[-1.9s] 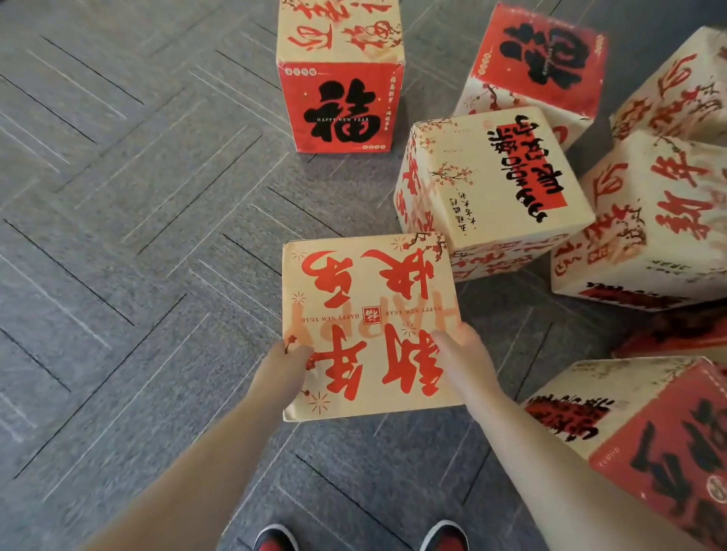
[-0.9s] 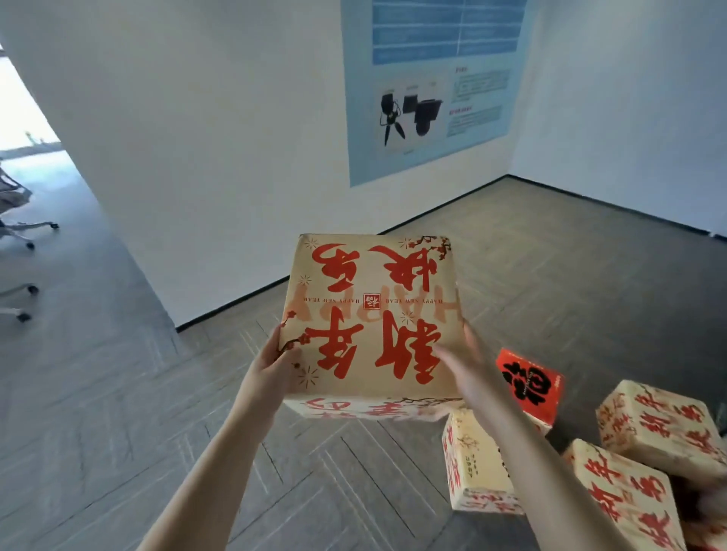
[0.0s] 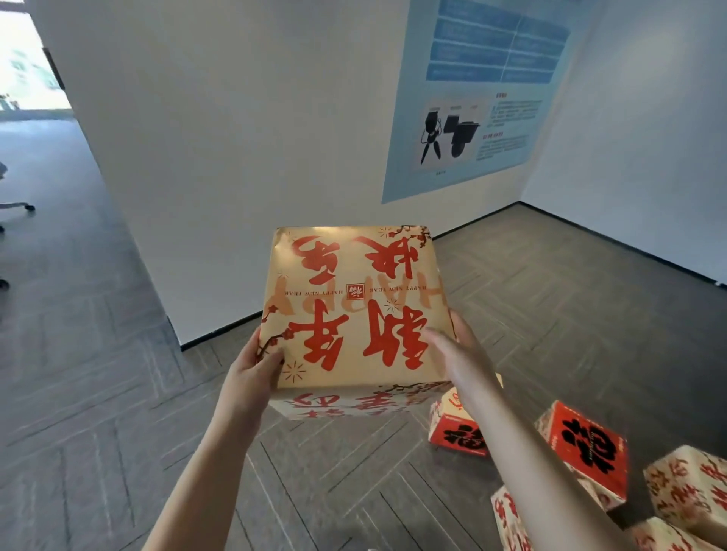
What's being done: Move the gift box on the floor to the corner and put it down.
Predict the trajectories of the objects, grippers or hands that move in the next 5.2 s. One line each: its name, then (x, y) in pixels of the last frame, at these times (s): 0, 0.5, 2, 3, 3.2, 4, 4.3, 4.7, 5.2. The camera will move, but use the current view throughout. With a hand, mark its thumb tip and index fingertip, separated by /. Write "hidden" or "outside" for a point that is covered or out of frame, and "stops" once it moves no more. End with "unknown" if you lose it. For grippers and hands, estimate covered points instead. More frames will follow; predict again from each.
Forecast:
tan gift box with red 新年快乐 lettering: (356, 316) (361, 232) (458, 147) (517, 137) (532, 134) (554, 124) (566, 126) (580, 122) (576, 122)
left hand: (280, 346)/(284, 325) (311, 237)/(315, 237) (430, 146)/(434, 152) (495, 139)/(497, 141) (510, 134)/(512, 139) (532, 127)/(536, 129) (546, 128)/(548, 130) (561, 123)/(565, 124) (557, 125)/(557, 127)
right hand: (424, 325)/(429, 307) (404, 240)/(405, 236) (476, 163)/(481, 162) (530, 151)/(534, 149) (543, 148)/(548, 147) (563, 134)/(566, 132) (574, 136)/(579, 136) (589, 133)/(593, 131) (584, 130)/(590, 131)

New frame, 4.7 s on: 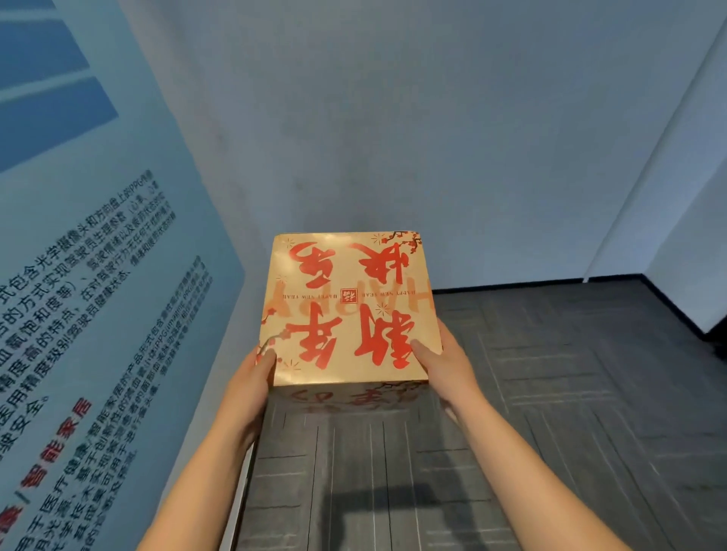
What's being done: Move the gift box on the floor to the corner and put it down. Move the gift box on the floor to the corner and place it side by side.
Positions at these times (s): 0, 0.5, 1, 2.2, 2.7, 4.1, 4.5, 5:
tan gift box with red 新年快乐 lettering: (349, 317) (286, 216) (283, 185) (296, 271) (294, 285) (293, 230) stops
left hand: (275, 349)/(291, 340) (255, 268)/(260, 267) (256, 230)/(261, 233) (279, 293)/(277, 296) (279, 307)/(280, 307) (290, 232)/(293, 234) (303, 145)/(307, 148) (372, 143)/(377, 147)
right hand: (412, 338)/(416, 315) (345, 251)/(358, 238) (329, 220)/(341, 215) (317, 279)/(323, 280) (315, 292)/(319, 291) (308, 232)/(308, 236) (331, 141)/(330, 144) (399, 143)/(397, 142)

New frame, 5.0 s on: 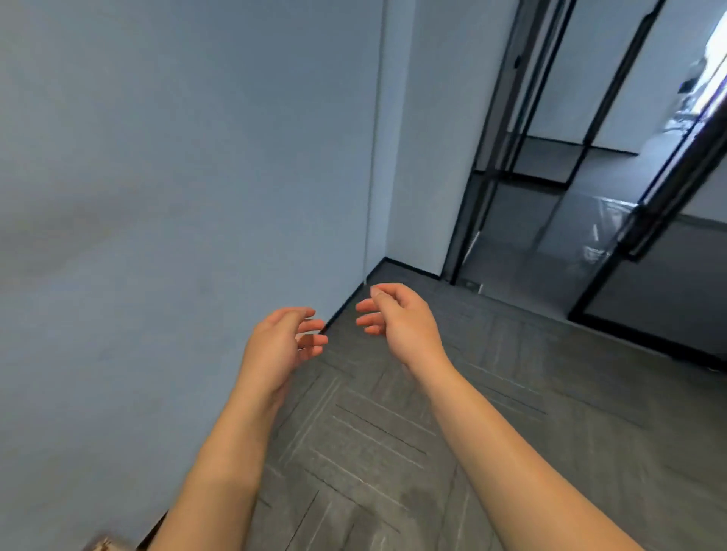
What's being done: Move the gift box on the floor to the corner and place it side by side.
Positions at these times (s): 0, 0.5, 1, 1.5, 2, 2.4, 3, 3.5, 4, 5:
left hand: (305, 316)/(315, 317) outside outside outside outside outside outside outside outside outside
right hand: (375, 293)/(369, 293) outside outside outside unknown

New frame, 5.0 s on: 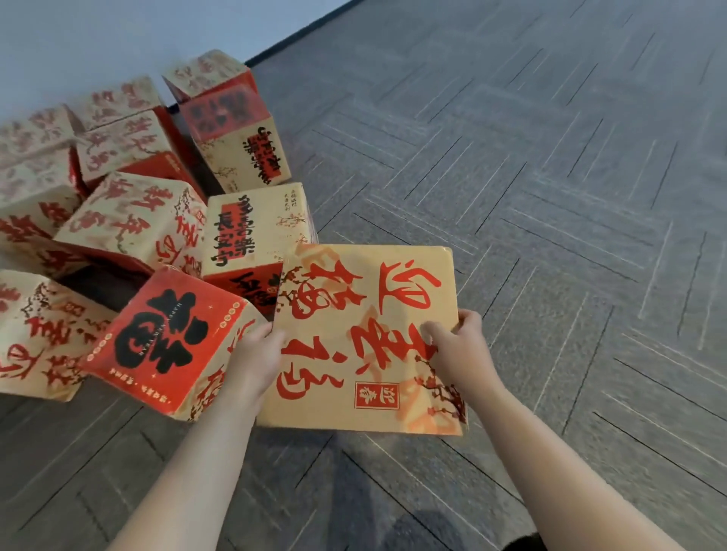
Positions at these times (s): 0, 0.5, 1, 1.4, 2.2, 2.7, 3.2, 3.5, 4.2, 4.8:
tan gift box with red 迎春接福 lettering: (366, 337) outside hidden hidden hidden hidden hidden hidden hidden hidden

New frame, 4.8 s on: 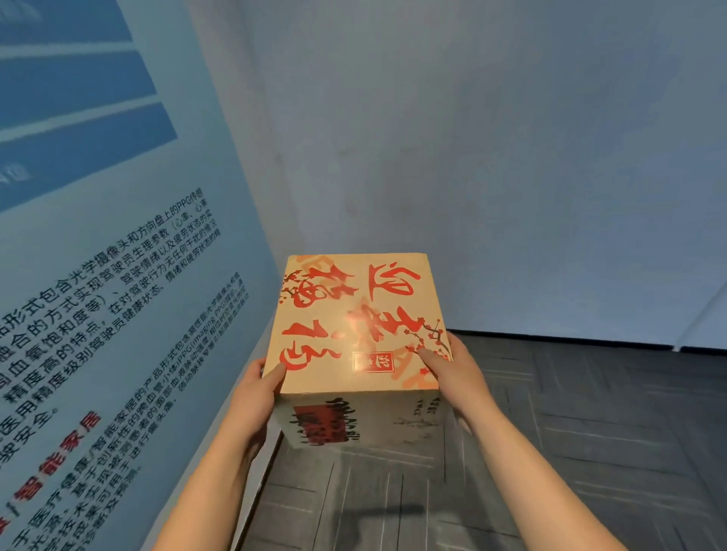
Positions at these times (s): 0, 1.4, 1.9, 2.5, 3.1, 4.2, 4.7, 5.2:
tan gift box with red 迎春接福 lettering: (358, 341) (371, 217) (378, 263) (378, 299) (376, 307) (376, 308) (380, 278) (380, 278)
left hand: (288, 359)/(287, 358) (340, 248)/(340, 245) (353, 285)/(357, 282) (357, 316)/(362, 314) (356, 323)/(360, 323) (357, 323)/(358, 322) (371, 281)/(374, 281) (380, 171)/(384, 172)
right hand: (417, 346)/(422, 332) (401, 243)/(403, 242) (404, 284)/(408, 283) (400, 314)/(402, 311) (397, 324)/(401, 321) (396, 326)/(399, 322) (392, 282)/(395, 282) (408, 171)/(406, 172)

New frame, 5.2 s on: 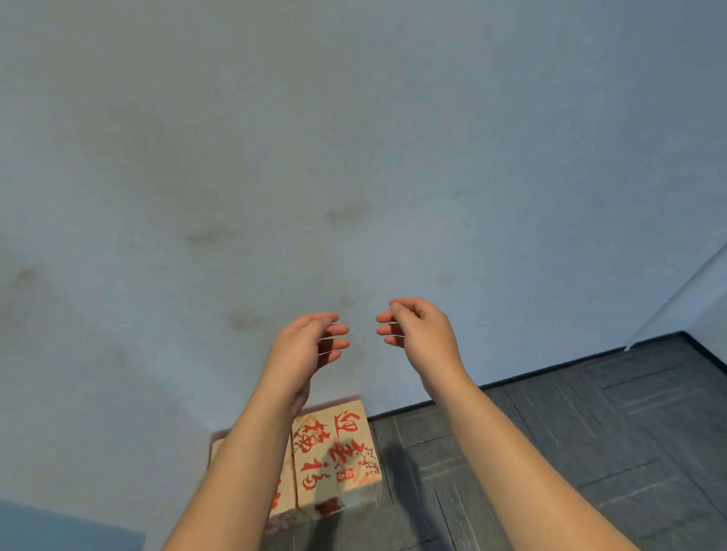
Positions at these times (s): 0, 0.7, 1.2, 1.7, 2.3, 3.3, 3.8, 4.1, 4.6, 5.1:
left hand: (327, 321)/(339, 321) outside unknown

